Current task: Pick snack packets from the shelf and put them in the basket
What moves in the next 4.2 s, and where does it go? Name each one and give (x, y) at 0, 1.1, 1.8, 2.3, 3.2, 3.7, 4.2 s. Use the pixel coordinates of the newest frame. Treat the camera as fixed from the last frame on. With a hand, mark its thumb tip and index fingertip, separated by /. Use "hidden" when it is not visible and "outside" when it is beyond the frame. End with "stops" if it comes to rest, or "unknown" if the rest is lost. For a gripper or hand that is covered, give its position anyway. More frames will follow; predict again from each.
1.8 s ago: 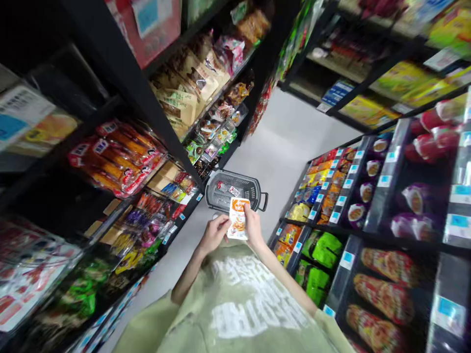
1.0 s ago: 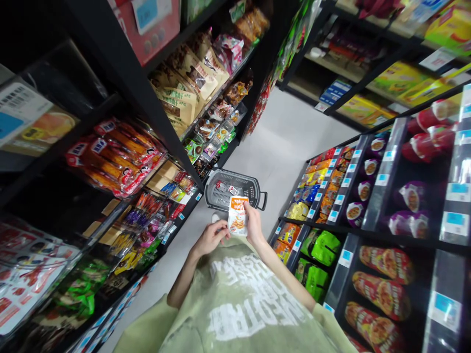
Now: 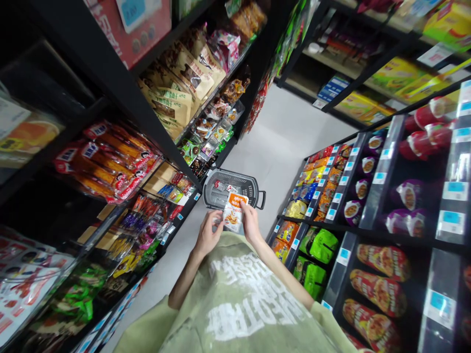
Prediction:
orange and white snack packet: (235, 212) (226, 216) (227, 216) (227, 215) (228, 217) (231, 220) (225, 223)
left hand: (222, 222)/(222, 212) (230, 224)/(227, 214) (231, 224)/(227, 214) (233, 228)/(226, 212) (233, 227)/(222, 209) (229, 227)/(229, 209) (209, 213)/(226, 218)
right hand: (240, 202)/(236, 207) (231, 211)/(233, 207) (232, 210)/(236, 209) (233, 210)/(237, 208) (234, 211)/(238, 205) (238, 215)/(226, 208) (227, 217)/(230, 213)

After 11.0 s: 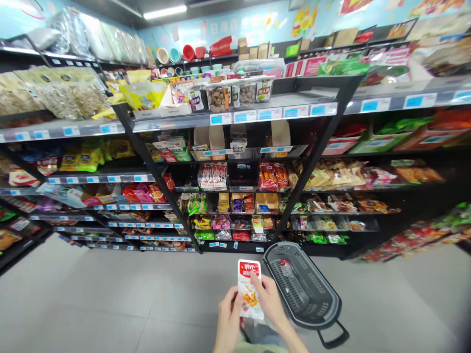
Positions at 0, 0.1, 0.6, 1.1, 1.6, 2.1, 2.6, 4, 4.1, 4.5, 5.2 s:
red and white snack packet: (250, 288) (255, 287) (270, 252) (281, 242) (286, 246) (278, 248) (278, 246) (278, 248) (278, 248) (277, 245) (274, 241)
left hand: (242, 292)/(247, 294) (247, 290)/(252, 294) (270, 260)/(270, 266) (284, 253)/(282, 262) (289, 257)/(287, 268) (288, 265)/(284, 270) (286, 263)/(281, 277) (285, 269)/(281, 278) (285, 268)/(282, 278) (284, 265)/(277, 279) (278, 259)/(271, 273)
right hand: (249, 276)/(250, 288) (252, 273)/(256, 288) (271, 239)/(267, 244) (284, 227)/(282, 234) (290, 226)/(293, 242) (283, 227)/(287, 243) (285, 227)/(288, 242) (287, 229)/(289, 244) (287, 229)/(288, 243) (287, 228)/(288, 242) (287, 228)/(265, 231)

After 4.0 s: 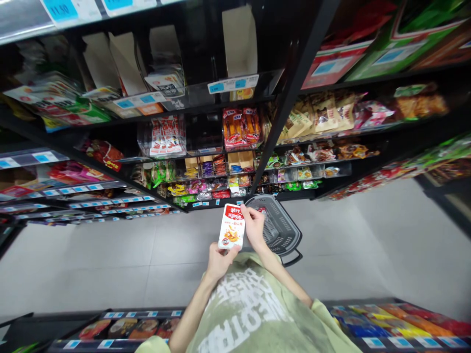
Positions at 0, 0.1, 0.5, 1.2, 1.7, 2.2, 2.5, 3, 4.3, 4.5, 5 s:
red and white snack packet: (232, 227) (232, 227) (230, 224) (226, 222) (226, 217) (226, 223) (228, 224) (231, 222) (231, 218) (229, 220) (229, 221)
left hand: (238, 246)/(235, 254) (238, 246)/(235, 253) (237, 244)/(228, 258) (227, 242)/(222, 254) (214, 229)/(227, 238) (217, 232)/(219, 245) (219, 236)/(220, 249) (224, 236)/(224, 250) (226, 236)/(228, 247) (227, 236)/(227, 252) (226, 236)/(226, 256)
right hand: (241, 206)/(244, 221) (242, 206)/(243, 220) (242, 205)/(243, 219) (240, 208)/(217, 210) (223, 217)/(228, 212) (234, 207)/(236, 220) (235, 208)/(239, 222) (238, 209)/(233, 213) stops

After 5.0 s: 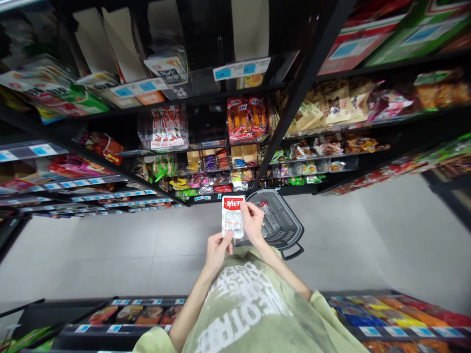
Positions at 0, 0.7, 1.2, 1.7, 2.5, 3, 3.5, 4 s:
red and white snack packet: (233, 217) (235, 215) (235, 214) (232, 212) (237, 213) (226, 215) (234, 216) (245, 182)
left hand: (231, 232)/(230, 251) (233, 231)/(232, 250) (233, 229)/(232, 248) (230, 227)/(230, 228) (232, 231)/(232, 228) (225, 237)/(234, 236) (230, 236)/(238, 237) (229, 236)/(239, 236)
right hand: (241, 203)/(236, 208) (245, 201)/(241, 211) (245, 200)/(243, 211) (242, 201)/(239, 208) (239, 209)/(239, 201) (237, 204)/(219, 206) (233, 212)/(230, 208) (249, 185)/(245, 182)

